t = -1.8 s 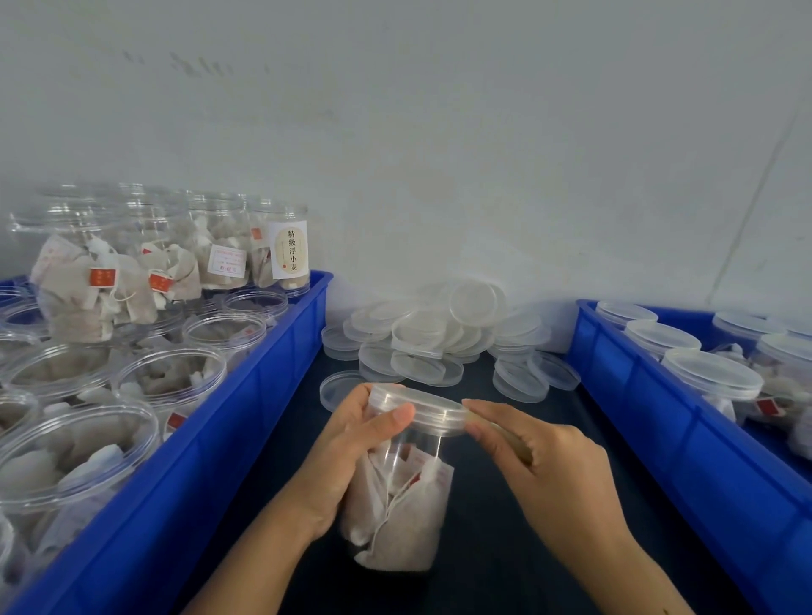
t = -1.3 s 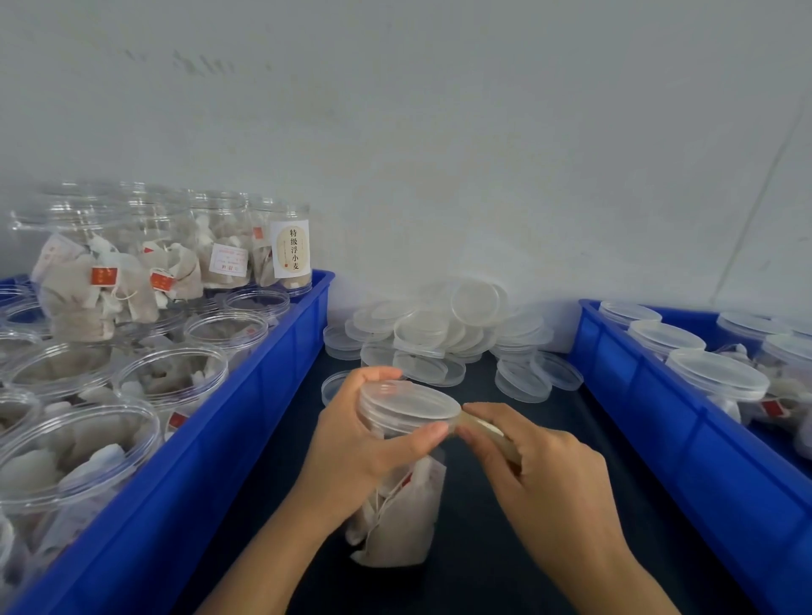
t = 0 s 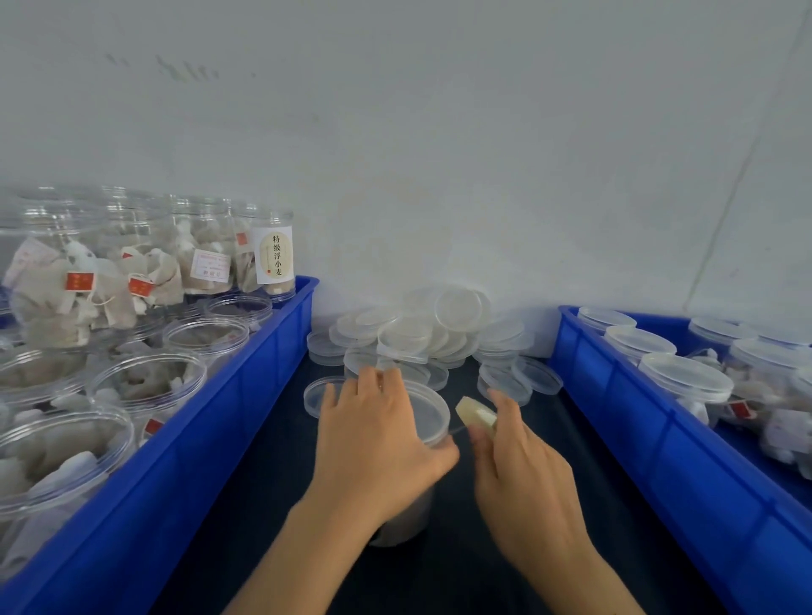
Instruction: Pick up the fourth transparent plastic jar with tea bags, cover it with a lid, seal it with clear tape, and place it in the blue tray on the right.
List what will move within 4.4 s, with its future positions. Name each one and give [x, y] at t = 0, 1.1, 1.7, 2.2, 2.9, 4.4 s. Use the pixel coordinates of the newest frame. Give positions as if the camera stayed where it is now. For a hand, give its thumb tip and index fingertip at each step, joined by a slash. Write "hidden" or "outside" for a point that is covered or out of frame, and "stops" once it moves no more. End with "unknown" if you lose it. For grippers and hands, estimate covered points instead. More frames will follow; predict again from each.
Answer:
clear lidded jar of tea bags: [406, 476] [401, 481] [398, 480] [401, 485] [418, 501] [418, 483]
roll of clear tape: [488, 424] [510, 421] [493, 403] [482, 400] [479, 374] [499, 459]
left hand: [459, 429]/[405, 364] [462, 428]/[417, 374] [458, 432]/[418, 376] [459, 433]/[416, 380] [480, 456]/[441, 385] [453, 500]/[419, 405]
right hand: [473, 411]/[480, 378] [461, 406]/[472, 411] [456, 384]/[470, 409] [457, 391]/[458, 419] [476, 371]/[470, 368] [464, 427]/[441, 387]

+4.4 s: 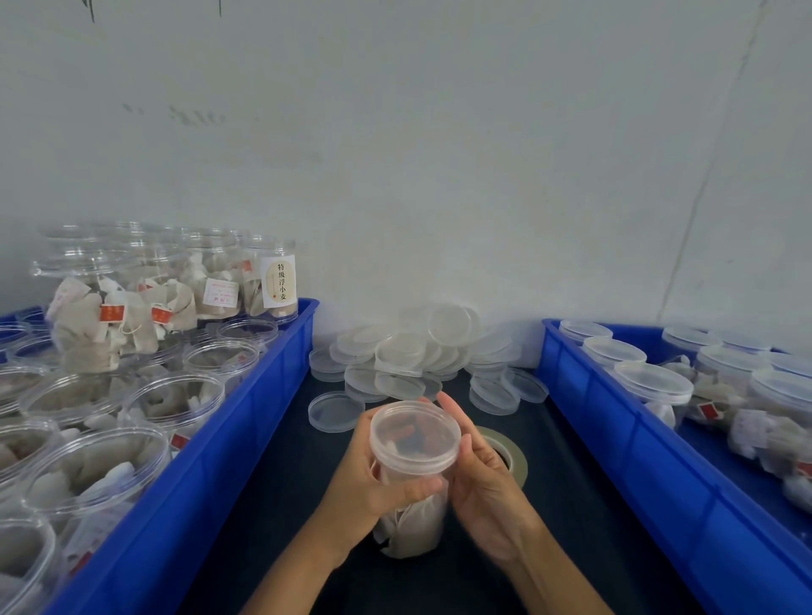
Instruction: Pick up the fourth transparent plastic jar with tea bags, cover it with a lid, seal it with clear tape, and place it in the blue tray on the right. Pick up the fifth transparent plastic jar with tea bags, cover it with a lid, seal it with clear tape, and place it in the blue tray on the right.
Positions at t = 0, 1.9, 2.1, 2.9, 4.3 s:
clear lidded jar of tea bags: [414, 479] [714, 456] [709, 455] [692, 431] [692, 431]
clear tea bag jar with white and gold label: [273, 279] [273, 279] [273, 279] [273, 279] [292, 259]
left hand: [445, 494]/[414, 414] [745, 456]/[650, 394] [743, 458]/[651, 389] [310, 317]/[308, 316] [306, 282]/[263, 260]
right hand: [454, 432]/[433, 397] [697, 409]/[714, 416] [728, 422]/[724, 420] [427, 316]/[418, 301] [321, 258]/[312, 263]

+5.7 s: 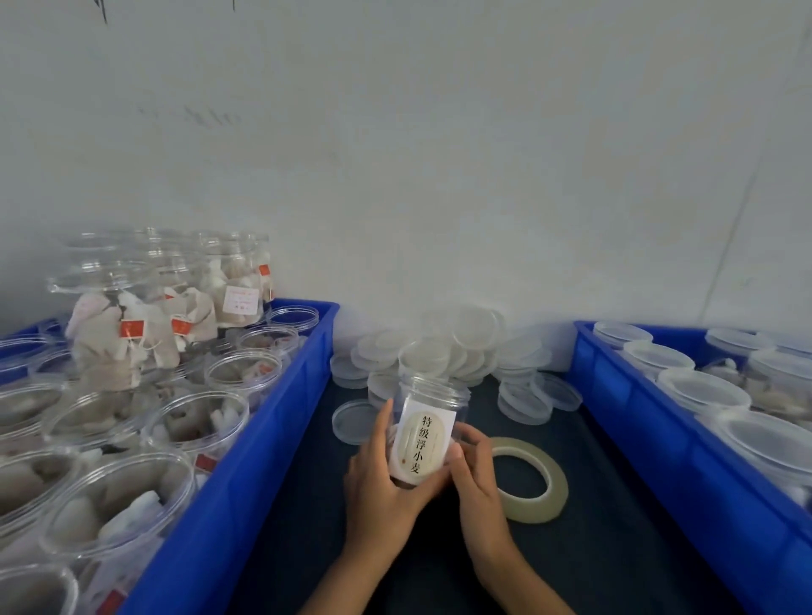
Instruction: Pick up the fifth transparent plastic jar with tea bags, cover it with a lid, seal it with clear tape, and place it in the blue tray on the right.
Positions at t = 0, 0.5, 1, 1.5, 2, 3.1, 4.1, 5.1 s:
clear tea bag jar with white and gold label: [425, 431] [409, 435] [331, 419] [334, 419] [348, 420] [431, 449] [444, 473] [440, 462]
translucent round plastic lid: [357, 422] [357, 422] [357, 422] [377, 425] [413, 435] [492, 457] [501, 449] [500, 459]
left hand: [456, 474]/[396, 395] [449, 476]/[384, 398] [375, 447]/[299, 396] [378, 446]/[296, 395] [387, 456]/[313, 392] [444, 507]/[415, 423] [453, 535]/[443, 442] [437, 471]/[418, 430]
right hand: [449, 447]/[445, 425] [440, 453]/[436, 433] [378, 425]/[403, 391] [355, 431]/[388, 376] [398, 447]/[430, 393] [478, 474]/[510, 402] [493, 443]/[485, 408] [494, 436]/[482, 411]

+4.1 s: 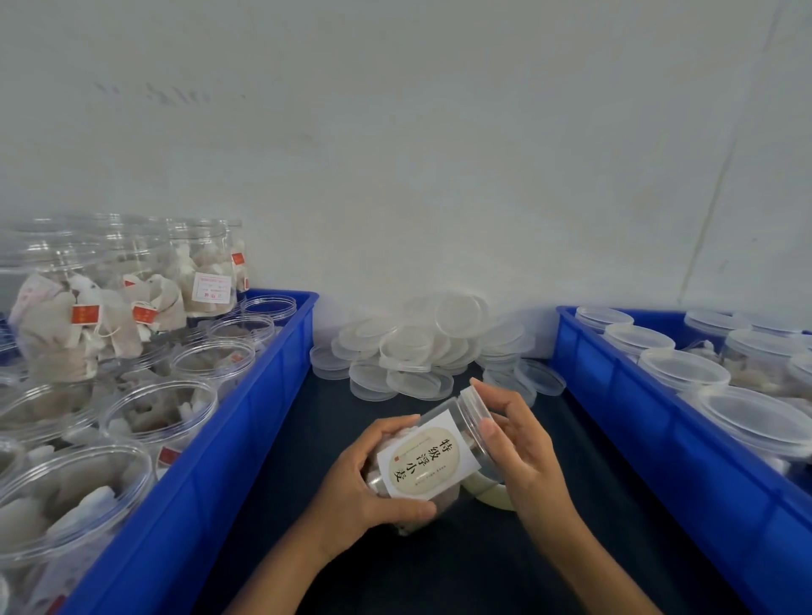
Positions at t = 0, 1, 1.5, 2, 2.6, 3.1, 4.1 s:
roll of clear tape: [497, 482] [497, 482] [497, 482] [497, 482] [497, 482] [497, 482] [494, 460]
clear tea bag jar with white and gold label: [425, 457] [420, 444] [425, 471] [437, 450] [431, 452] [433, 451] [366, 434]
translucent round plastic lid: [483, 429] [481, 437] [488, 451] [497, 441] [494, 431] [443, 438] [365, 396]
left hand: [435, 519]/[424, 425] [416, 453]/[398, 414] [400, 427]/[453, 468] [442, 461]/[412, 409] [421, 442]/[413, 418] [467, 504]/[414, 391] [440, 476]/[464, 452]
right hand: [476, 424]/[467, 389] [476, 415]/[464, 391] [462, 439]/[450, 391] [491, 404]/[466, 408] [487, 409]/[465, 379] [423, 443]/[426, 373] [451, 464]/[471, 468]

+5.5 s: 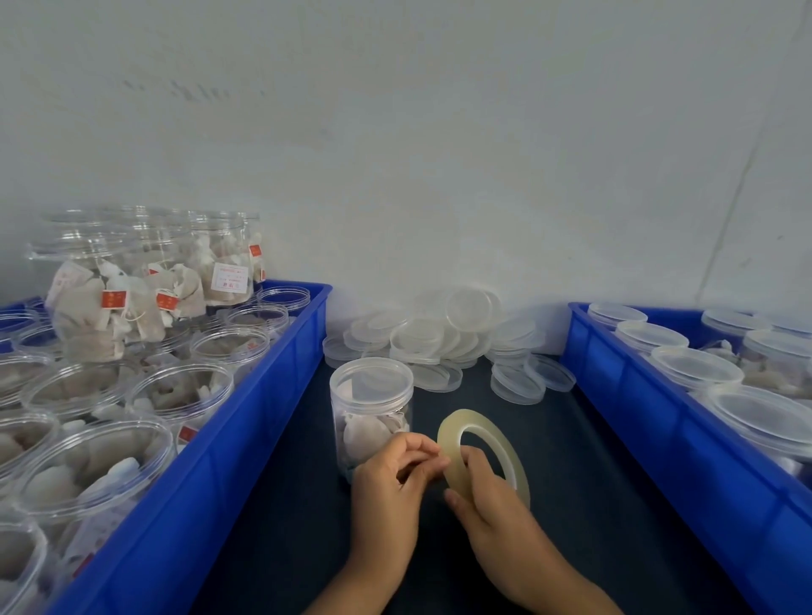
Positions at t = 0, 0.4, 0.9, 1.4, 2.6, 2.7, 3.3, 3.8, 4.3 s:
roll of clear tape: [483, 464] [482, 466] [478, 463] [458, 457] [470, 458] [469, 458] [470, 461] [471, 468] [500, 453]
left hand: [440, 460]/[444, 452] [440, 461]/[443, 463] [437, 456]/[445, 462] [454, 452]/[453, 425] [446, 451]/[448, 446] [443, 450]/[449, 449] [429, 451]/[441, 457] [449, 451]/[442, 412] [433, 435]/[416, 414]
right hand: [439, 483]/[438, 451] [438, 486]/[437, 462] [440, 488]/[434, 460] [452, 472]/[434, 476] [463, 512]/[435, 472] [462, 513]/[434, 474] [454, 510]/[437, 477] [459, 489]/[439, 450] [462, 462]/[462, 479]

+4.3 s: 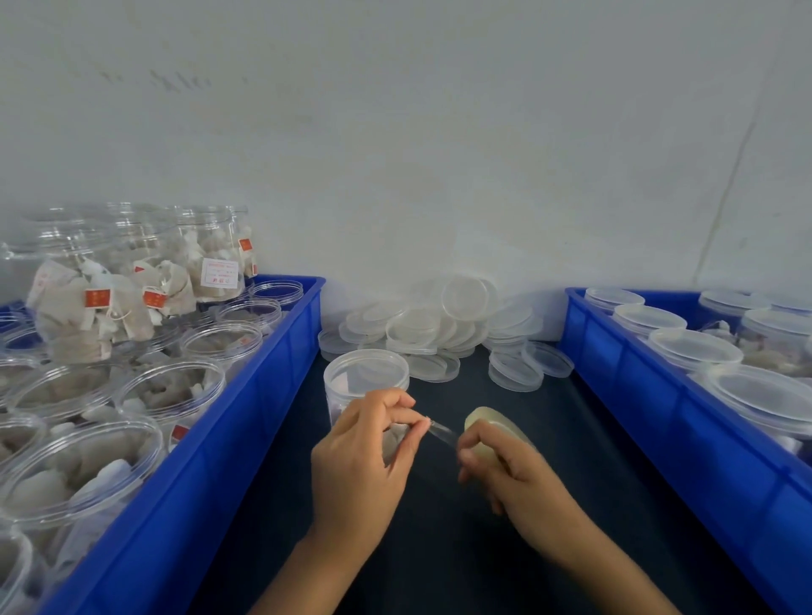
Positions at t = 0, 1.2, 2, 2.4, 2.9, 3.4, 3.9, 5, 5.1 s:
roll of clear tape: [497, 441] [512, 393] [503, 392] [501, 392] [500, 391] [539, 404] [541, 408] [487, 445] [491, 468]
clear tea bag jar with white and gold label: [367, 408] [433, 454] [430, 453] [429, 452] [429, 454] [429, 451] [433, 456] [412, 458] [403, 455]
translucent round plastic lid: [367, 374] [429, 386] [427, 385] [427, 385] [426, 384] [425, 385] [432, 389] [415, 397] [406, 395]
left hand: [430, 425]/[412, 405] [461, 426]/[415, 367] [454, 422]/[415, 368] [441, 413]/[414, 371] [439, 400]/[414, 370] [436, 400]/[411, 375] [446, 410]/[419, 377] [453, 429]/[403, 371] [445, 424]/[396, 368]
right hand: [460, 451]/[460, 468] [456, 399]/[452, 412] [433, 401]/[439, 412] [436, 400]/[439, 407] [439, 396]/[442, 403] [480, 392]/[471, 382] [488, 398]/[480, 384] [464, 422]/[454, 380] [454, 428]/[451, 398]

